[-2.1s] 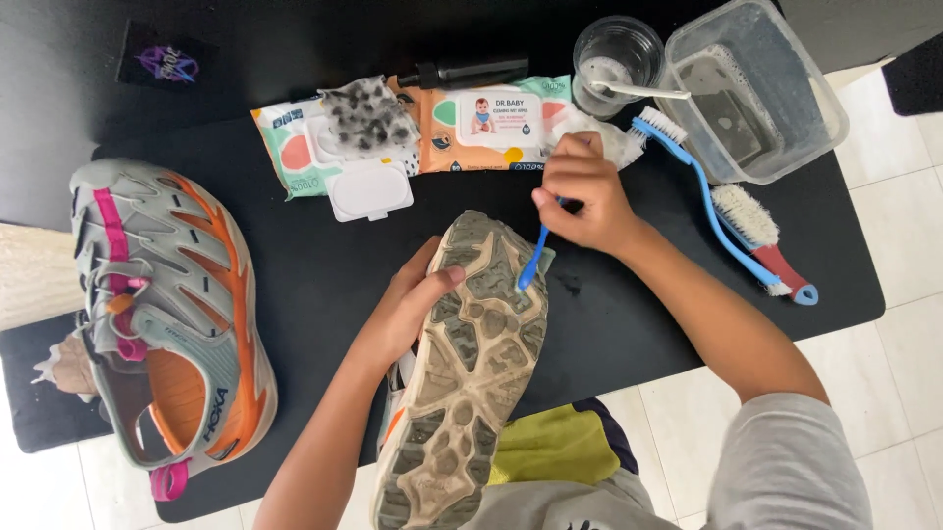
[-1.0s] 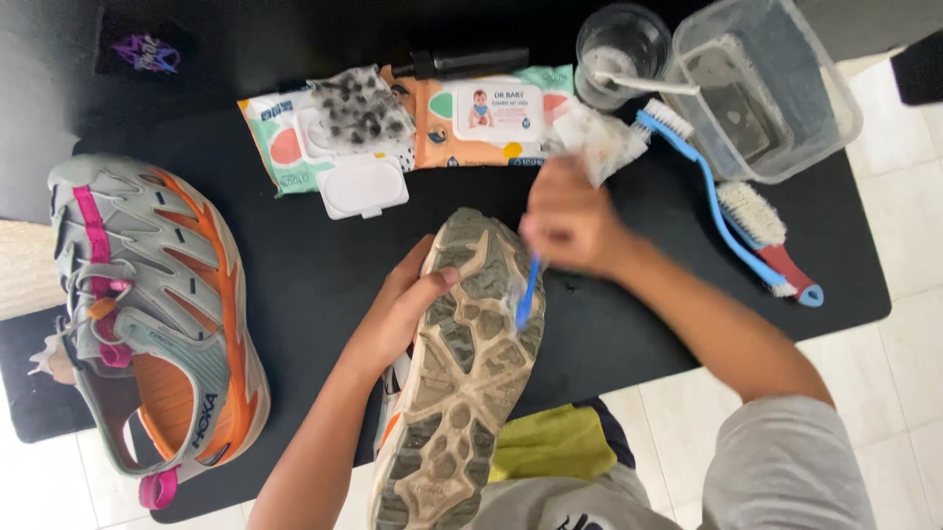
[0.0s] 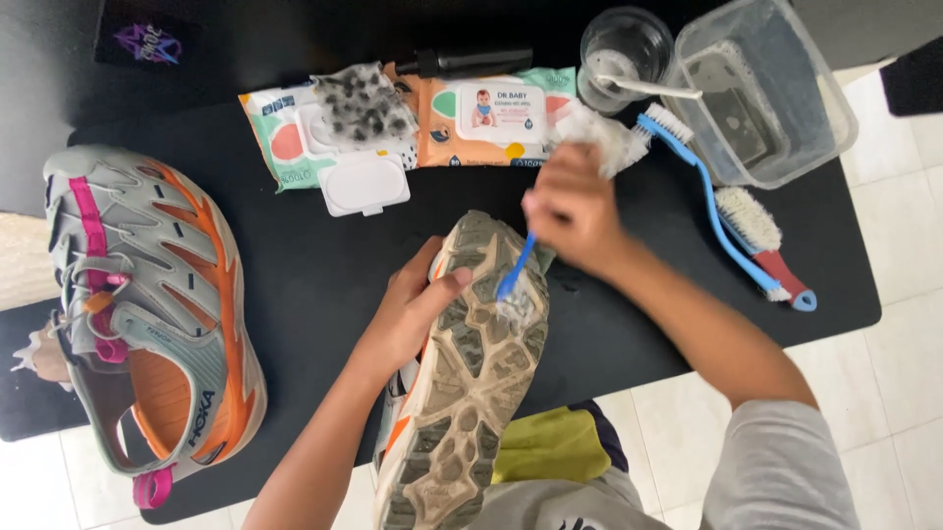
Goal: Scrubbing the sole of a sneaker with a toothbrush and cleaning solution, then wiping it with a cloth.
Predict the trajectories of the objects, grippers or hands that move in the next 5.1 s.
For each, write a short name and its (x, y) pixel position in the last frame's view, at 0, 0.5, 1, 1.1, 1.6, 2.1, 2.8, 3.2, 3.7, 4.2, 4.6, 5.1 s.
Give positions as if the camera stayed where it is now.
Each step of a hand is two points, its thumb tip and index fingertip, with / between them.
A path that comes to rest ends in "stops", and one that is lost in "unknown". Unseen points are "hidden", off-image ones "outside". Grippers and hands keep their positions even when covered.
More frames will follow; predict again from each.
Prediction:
blue toothbrush: (526, 250) (520, 239) (509, 281) (520, 241) (781, 53) (655, 73) (702, 95) (518, 273) (523, 236) (511, 293) (526, 268) (521, 295)
left hand: (474, 265)/(442, 234) (475, 254)/(452, 234) (463, 246)/(456, 236) (463, 246)/(455, 236) (462, 253)/(479, 276) (462, 255)/(486, 260) (462, 254)/(470, 281) (466, 247)/(457, 236) (464, 250)/(454, 242) (467, 251)/(456, 242) (470, 248)/(457, 235) (461, 258)/(455, 237)
right hand: (524, 192)/(549, 217) (513, 194)/(539, 221) (502, 222)/(533, 247) (514, 196)/(543, 222) (791, 66)/(791, 50) (688, 71)/(653, 74) (723, 101)/(735, 94) (507, 264)/(531, 240) (511, 231)/(529, 231) (498, 264)/(526, 265) (510, 259)/(537, 251) (509, 271)/(538, 266)

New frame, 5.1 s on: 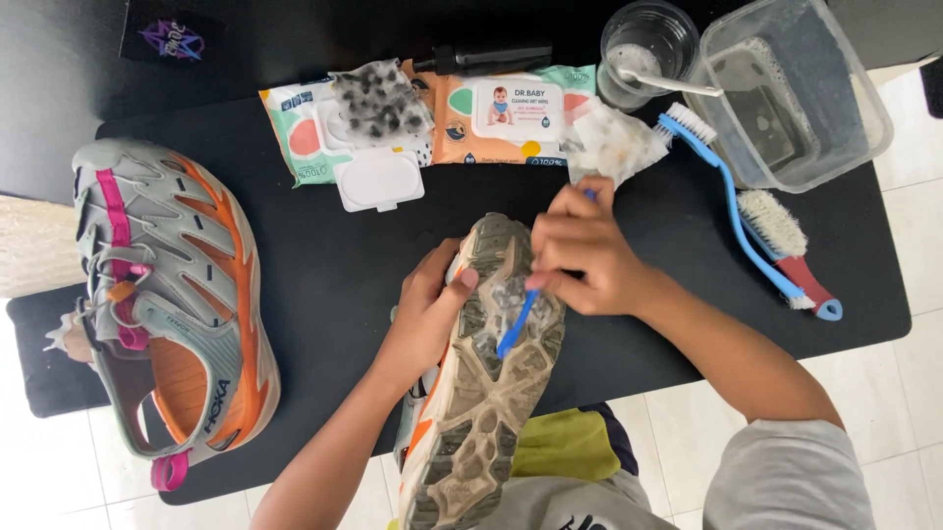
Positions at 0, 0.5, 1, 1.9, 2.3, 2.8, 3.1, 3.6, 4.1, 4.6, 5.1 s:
grey and orange sneaker: (483, 372) (486, 372) (485, 371) (483, 372) (486, 372) (485, 374) (476, 374) (470, 379) (389, 321) (436, 370) (448, 354)
blue toothbrush: (532, 297) (548, 253) (529, 318) (541, 295) (552, 267) (545, 291) (536, 309) (564, 242) (580, 239) (565, 257) (548, 272)
pale green cloth: hidden hidden hidden hidden hidden hidden hidden hidden (345, 145) (354, 167) hidden
left hand: (472, 259)/(468, 237) (477, 252)/(473, 229) (465, 255)/(468, 233) (460, 254)/(459, 228) (464, 251)/(456, 228) (465, 252)/(455, 226) (466, 254)/(461, 232) (447, 276)/(458, 241) (287, 342)/(336, 265) (396, 515)/(333, 282) (399, 307)/(330, 141)
right hand: (520, 273)/(550, 268) (530, 241)/(559, 242) (516, 288)/(549, 288) (527, 268)/(558, 267) (537, 253)/(560, 251) (532, 266)/(564, 263) (527, 286)/(552, 277) (563, 227)/(573, 229) (588, 236)/(593, 215) (571, 266)/(564, 227) (543, 274)/(568, 245)

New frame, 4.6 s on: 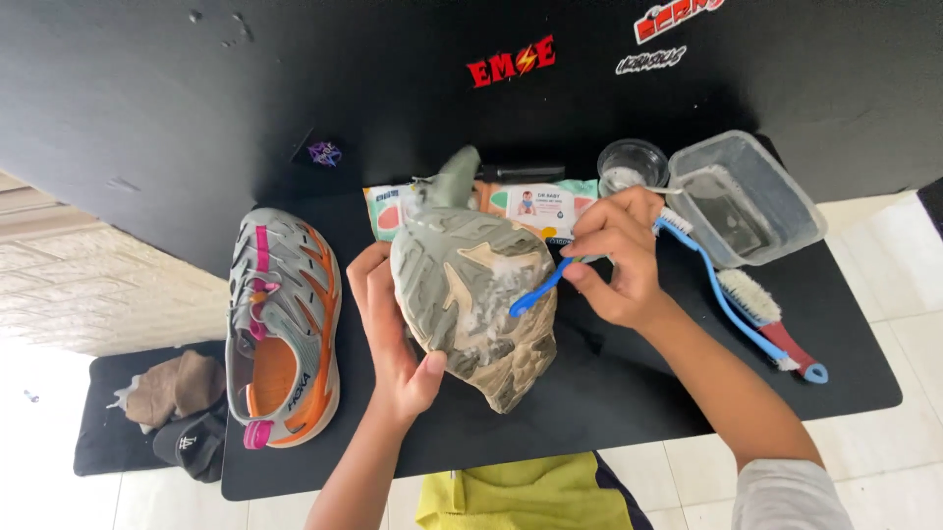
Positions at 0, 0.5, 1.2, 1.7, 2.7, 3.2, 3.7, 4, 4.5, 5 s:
blue toothbrush: (561, 271) (548, 270) (563, 243) (524, 302) (569, 282) (571, 283) (582, 259) (569, 231) (538, 263) (567, 238)
pale green cloth: (449, 184) hidden hidden hidden (491, 212) (500, 219) (495, 217) stops
left hand: (443, 370)/(423, 255) (458, 266)/(437, 181) (431, 269)/(396, 195) (433, 271)/(389, 201) (439, 285)/(411, 199) (435, 295)/(415, 214) (439, 302)/(417, 220) (437, 288)/(397, 224) (441, 291)/(397, 230) (441, 298)/(403, 231)
right hand: (563, 272)/(562, 255) (543, 266)/(561, 258) (552, 253)/(562, 263) (533, 282)/(535, 300) (566, 266)/(578, 284) (581, 254)/(585, 286) (584, 245)/(598, 248) (570, 227)/(590, 237) (552, 252)/(558, 262) (574, 240)/(577, 247)

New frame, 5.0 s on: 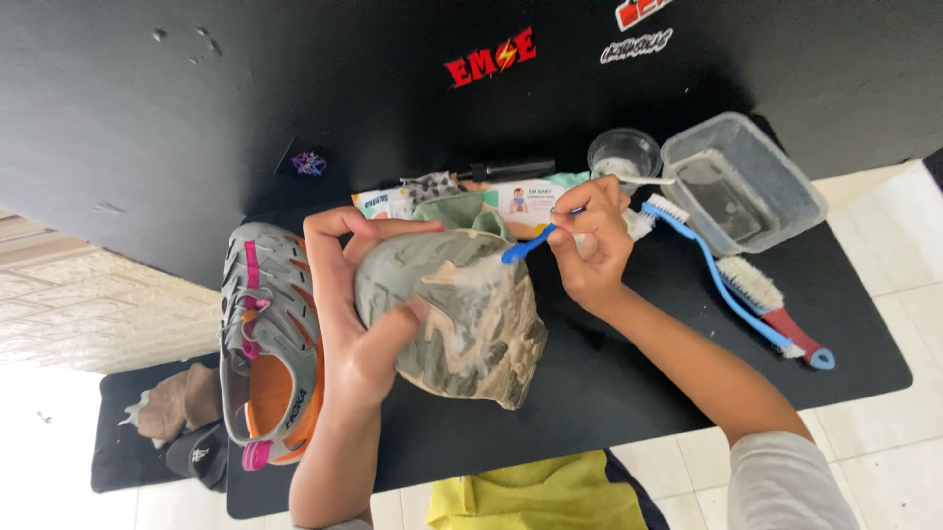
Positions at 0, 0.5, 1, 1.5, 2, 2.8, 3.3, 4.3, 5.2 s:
grey and orange sneaker: (451, 314) (455, 323) (455, 325) (454, 330) (453, 330) (449, 328) (450, 331) (451, 333) (452, 320)
blue toothbrush: (548, 231) (557, 237) (535, 261) (553, 233) (539, 260) (555, 223) (545, 246) (549, 248) (548, 268)
left hand: (418, 310)/(371, 243) (432, 318)/(380, 245) (433, 324)/(382, 257) (438, 325)/(383, 260) (437, 327)/(382, 260) (435, 329)/(383, 261) (434, 328)/(383, 259) (437, 332)/(385, 262) (429, 317)/(387, 242)
right hand: (555, 233)/(559, 239) (565, 232)/(572, 222) (546, 241)/(555, 243) (562, 221)/(569, 224) (549, 250)/(556, 250) (559, 215)/(568, 219) (553, 239)/(559, 232) (558, 241)/(560, 231) (556, 264)/(563, 251)

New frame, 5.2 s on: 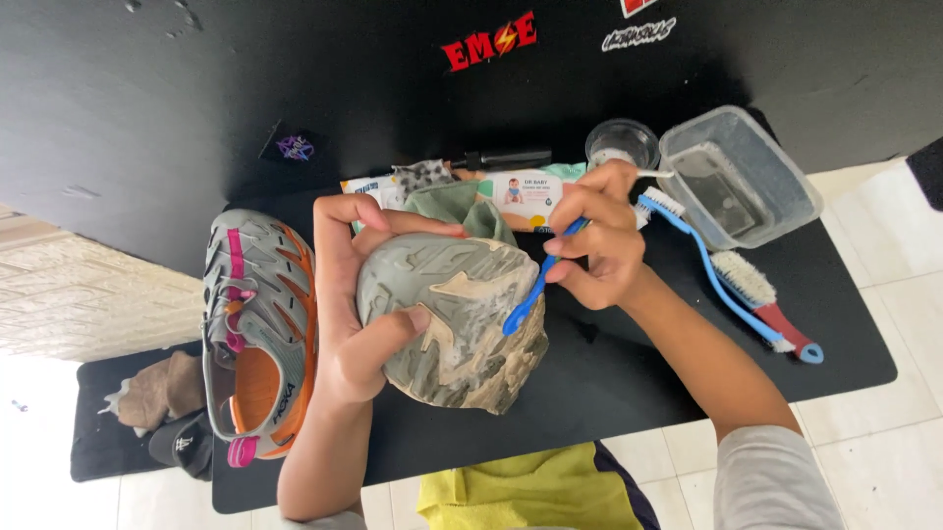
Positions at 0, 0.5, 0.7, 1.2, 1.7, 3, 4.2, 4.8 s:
blue toothbrush: (548, 265) (567, 235) (589, 167) (742, 151) (721, 156) (639, 159) (575, 265) (580, 264)
pale green cloth: (460, 209) (462, 210) (461, 209) (485, 205) stops
left hand: (428, 316)/(385, 238) (424, 312)/(382, 235) (426, 310)/(383, 233) (441, 317)/(396, 239) (439, 315)/(395, 236) (431, 318)/(394, 235) (436, 320)/(403, 241) (438, 318)/(403, 240)
right hand: (557, 262)/(563, 248) (580, 225)/(574, 212) (609, 146)/(627, 163) (760, 164)/(779, 151) (749, 166)/(740, 173) (683, 168)/(660, 159) (582, 194)/(602, 231) (590, 197)/(605, 233)

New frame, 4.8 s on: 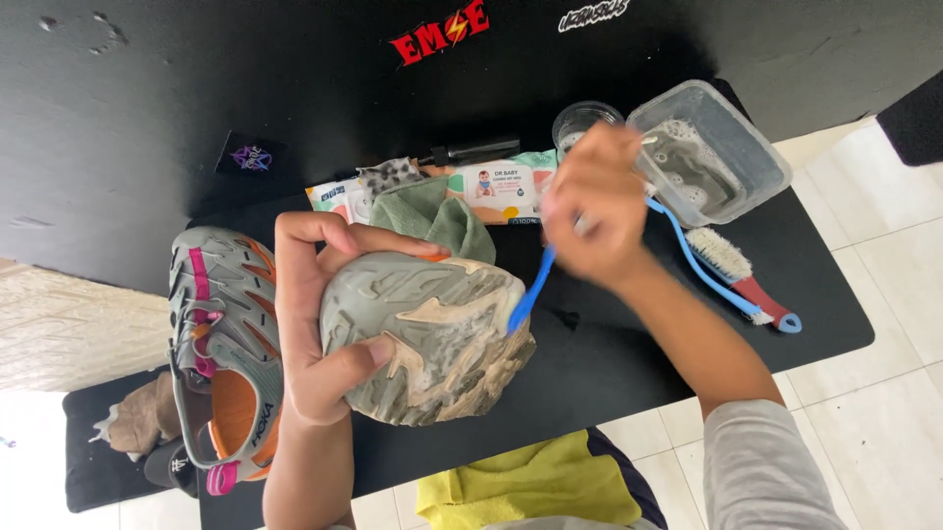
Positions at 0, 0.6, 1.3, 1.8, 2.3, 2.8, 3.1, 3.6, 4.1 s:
blue toothbrush: (547, 261) (539, 242) (525, 264) (543, 237) (526, 287) (548, 232) (539, 243) (536, 253) (547, 231)
pale green cloth: (433, 216) (428, 213) (425, 212) (427, 216) (427, 212) (421, 213) (416, 212) stops
right hand: (550, 191)/(570, 226) (537, 185)/(561, 220) (528, 197)/(552, 229) (543, 182)/(567, 221) (538, 218)/(549, 247) (557, 185)/(579, 222) (549, 190)/(566, 227) (543, 195)/(569, 229) (553, 178)/(579, 221)

